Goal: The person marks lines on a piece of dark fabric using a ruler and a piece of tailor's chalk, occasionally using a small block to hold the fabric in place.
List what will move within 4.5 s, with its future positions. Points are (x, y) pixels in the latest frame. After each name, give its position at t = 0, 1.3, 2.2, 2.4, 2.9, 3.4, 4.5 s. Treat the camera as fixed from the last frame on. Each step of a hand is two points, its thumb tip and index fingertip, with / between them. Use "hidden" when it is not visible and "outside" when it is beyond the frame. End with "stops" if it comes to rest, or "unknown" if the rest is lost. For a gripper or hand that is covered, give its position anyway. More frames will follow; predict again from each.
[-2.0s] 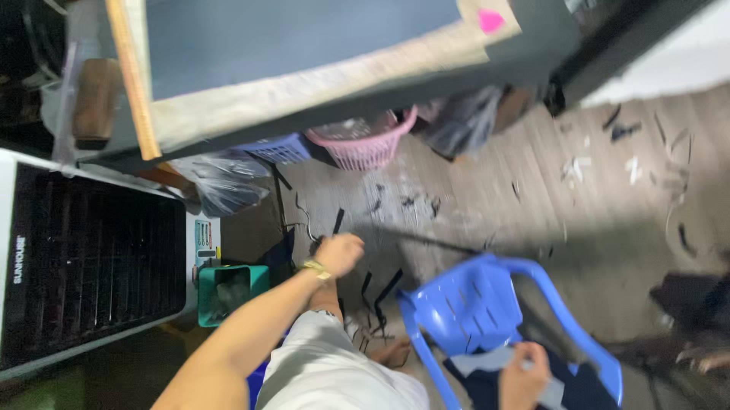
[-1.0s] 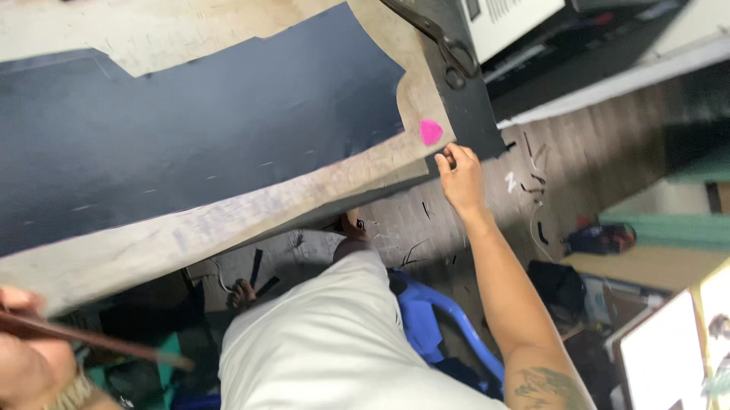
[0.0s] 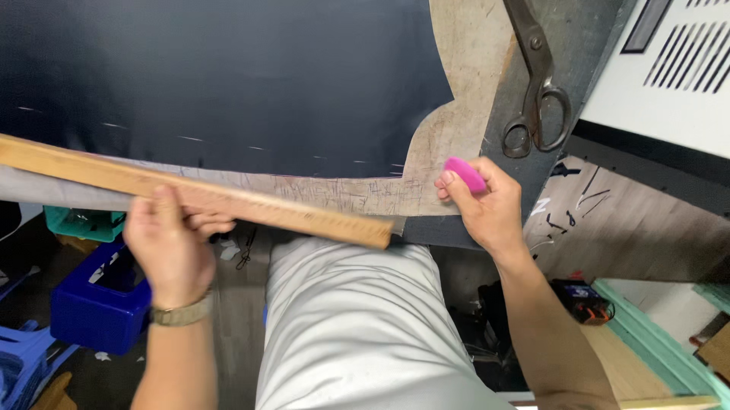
wooden ruler: (171, 190) (249, 172) (246, 172) (242, 172) (233, 176) (226, 176) (183, 186)
pink tailor's chalk: (464, 175) (443, 156) (428, 154) (412, 153) (360, 162) (399, 161) (336, 163)
left hand: (165, 188)/(173, 206) (244, 177)/(228, 187) stops
right hand: (447, 175)/(446, 177) (436, 161)/(433, 154) (425, 158)/(422, 149) (415, 157)/(408, 151) (367, 166)/(358, 157) (407, 166)/(404, 159) (345, 166)/(342, 160)

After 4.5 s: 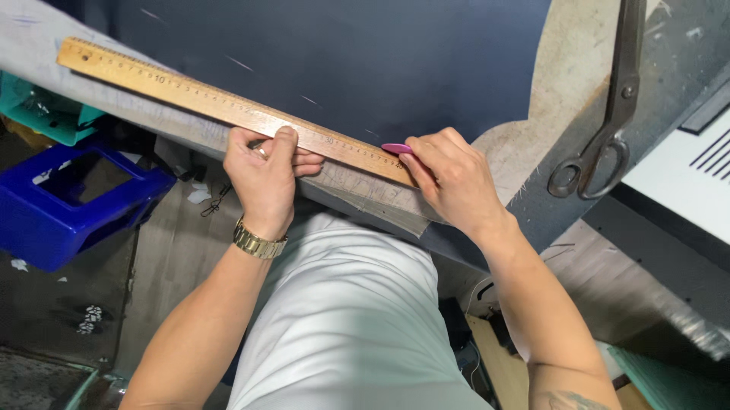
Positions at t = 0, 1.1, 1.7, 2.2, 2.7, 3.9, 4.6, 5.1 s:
wooden ruler: (269, 123) (220, 101) (200, 81) (197, 81) (134, 46) (119, 38) (64, 6) (55, 4)
pink tailor's chalk: (398, 148) (355, 132) (353, 131) (311, 114) (303, 108) (221, 69) (227, 69) (135, 22)
left hand: (287, 127)/(271, 132) (247, 111)/(235, 113) (193, 82)/(183, 83) (191, 82)/(183, 82) (131, 42)/(114, 54) (135, 41)/(116, 56) outside/(44, 10) outside/(42, 15)
right hand: (404, 155)/(402, 147) (360, 139)/(359, 130) (357, 138)/(356, 129) (315, 120)/(316, 112) (309, 114)/(305, 105) (231, 78)/(220, 63) (232, 77)/(230, 66) (142, 31)/(134, 20)

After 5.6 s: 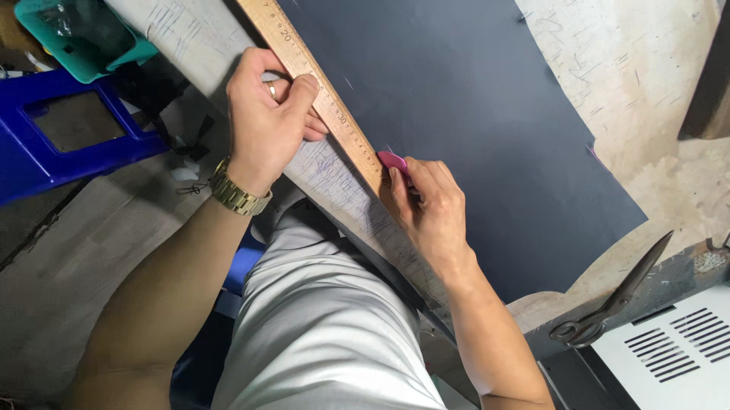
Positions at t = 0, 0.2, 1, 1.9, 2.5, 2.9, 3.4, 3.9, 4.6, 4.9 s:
wooden ruler: (310, 80) (308, 77) (289, 45) (283, 39) (261, 7) (264, 9) (272, 23) (272, 24) (269, 18) (267, 13)
pink tailor's chalk: (392, 162) (392, 160) (362, 112) (321, 46) (321, 47) outside outside outside outside outside
left hand: (313, 75)/(293, 75) (311, 74)/(290, 74) (284, 38)/(277, 35) (279, 34)/(272, 30) outside (254, 7)/(247, 4) (267, 19)/(262, 16) (270, 31)/(260, 22) (267, 26)/(259, 25) (268, 19)/(258, 17)
right hand: (395, 170)/(389, 155) (395, 170)/(390, 158) (364, 125)/(367, 117) (320, 57)/(327, 53) (314, 55)/(321, 53) outside outside outside outside outside

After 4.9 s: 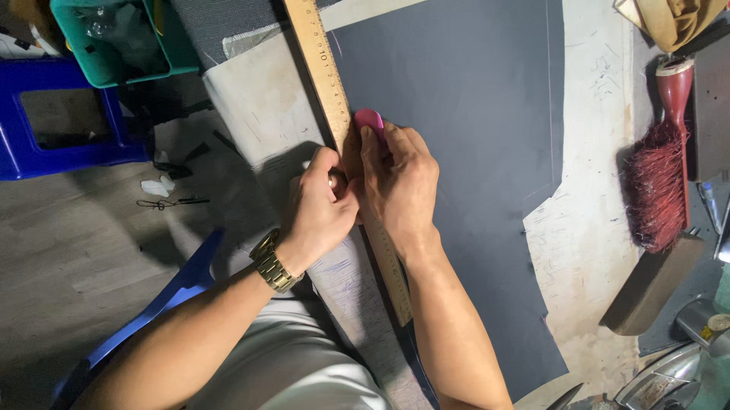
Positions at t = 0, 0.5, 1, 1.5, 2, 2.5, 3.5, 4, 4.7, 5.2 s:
wooden ruler: (355, 174) (355, 171) (346, 172) (209, 206) outside outside (440, 217) (447, 234) (467, 243) (470, 237)
pink tailor's chalk: (368, 122) (367, 115) outside (534, 336) outside outside (520, 329) (523, 323) (538, 318) (569, 248)
left hand: (354, 178)/(346, 174) (350, 173)/(345, 170) (355, 185)/(346, 185) (202, 217)/(208, 196) outside outside (440, 222)/(434, 215) (446, 238)/(449, 221) (462, 248)/(472, 225) (468, 239)/(479, 221)
right hand: (369, 131)/(375, 126) (367, 126)/(371, 123) (354, 8)/(347, 25) (534, 337)/(524, 327) outside outside (519, 332)/(512, 317) (520, 320)/(523, 321) (519, 324)/(553, 320) (568, 256)/(576, 249)

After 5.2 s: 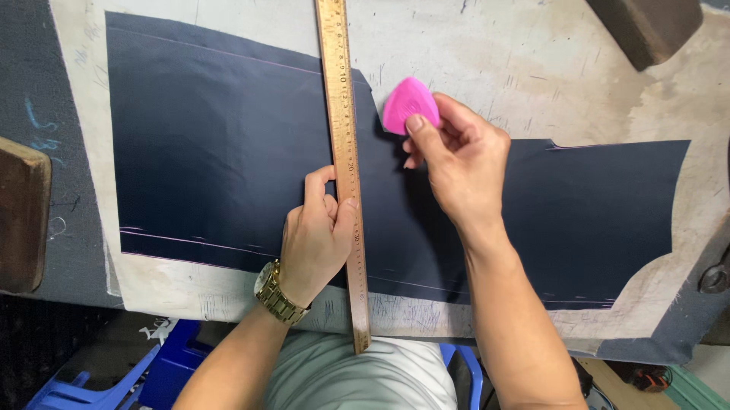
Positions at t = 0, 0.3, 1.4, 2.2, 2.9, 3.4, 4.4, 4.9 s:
wooden ruler: (348, 196) (347, 194) (348, 194) (336, 195) (335, 196) (336, 198) (270, 168) (259, 130)
pink tailor's chalk: (409, 107) (385, 83) (369, 163) (398, 169) (392, 132) (351, 55) (510, 191) (378, 64)
left hand: (348, 200)/(339, 176) (347, 199)/(342, 177) (348, 200)/(338, 175) (337, 204)/(329, 178) (335, 202)/(327, 178) (335, 200)/(328, 178) (272, 170)/(271, 173) (275, 129)/(252, 138)
right hand: (412, 118)/(422, 94) (385, 86)/(388, 71) (368, 174)/(375, 153) (400, 178)/(413, 157) (394, 139)/(412, 117) (351, 59)/(359, 42) (518, 201)/(504, 200) (378, 67)/(386, 80)

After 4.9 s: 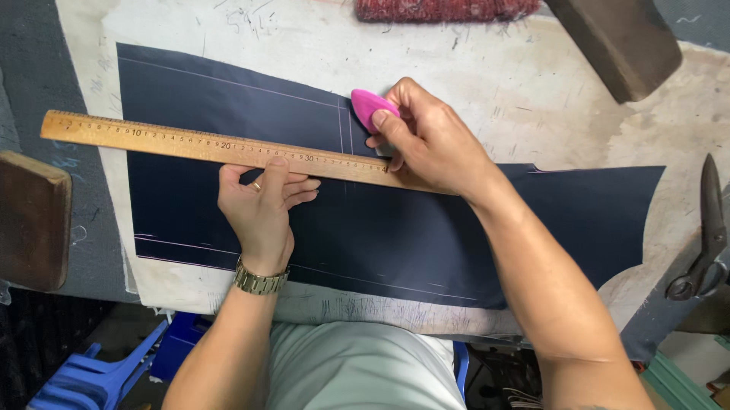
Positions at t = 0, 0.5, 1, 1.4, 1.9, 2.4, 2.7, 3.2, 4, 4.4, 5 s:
pink tailor's chalk: (373, 110) (376, 95) (377, 96) (376, 95) (375, 94) (375, 94) (374, 94) (371, 96) (334, 123) (360, 108) (320, 139)
right hand: (373, 115)/(380, 124) (377, 99)/(386, 108) (378, 99)/(388, 109) (377, 97)/(387, 107) (375, 95)/(389, 104) (376, 95)/(386, 105) (375, 95)/(386, 105) (372, 97)/(383, 107) (339, 128)/(326, 117) (363, 114)/(353, 102) (326, 142)/(322, 143)

